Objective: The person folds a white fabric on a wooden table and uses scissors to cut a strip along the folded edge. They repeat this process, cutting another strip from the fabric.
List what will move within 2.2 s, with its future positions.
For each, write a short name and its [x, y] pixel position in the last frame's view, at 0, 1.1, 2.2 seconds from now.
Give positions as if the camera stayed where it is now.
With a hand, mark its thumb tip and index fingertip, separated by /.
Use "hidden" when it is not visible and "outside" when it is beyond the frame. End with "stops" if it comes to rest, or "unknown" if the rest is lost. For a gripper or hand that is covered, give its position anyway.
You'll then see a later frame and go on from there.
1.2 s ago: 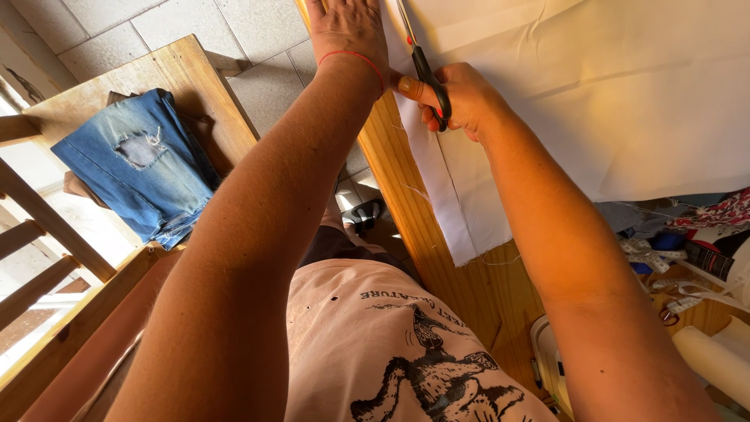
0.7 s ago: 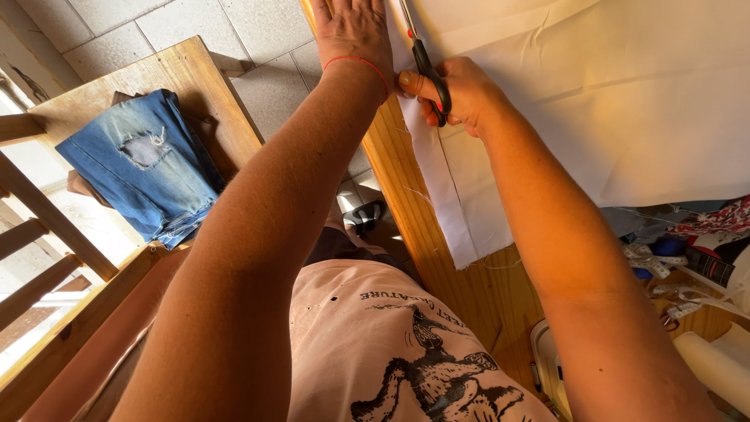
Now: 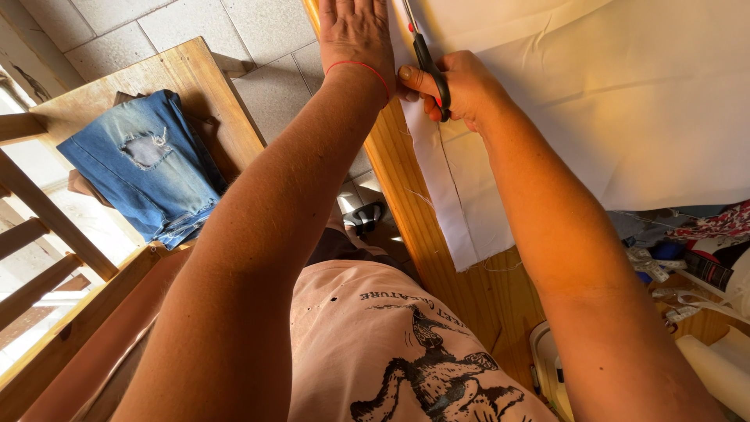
black and red scissors: [422, 49] [414, 26] [411, 12]
right hand: [398, 71]/[423, 94] [386, 46]/[419, 75] [380, 30]/[418, 68]

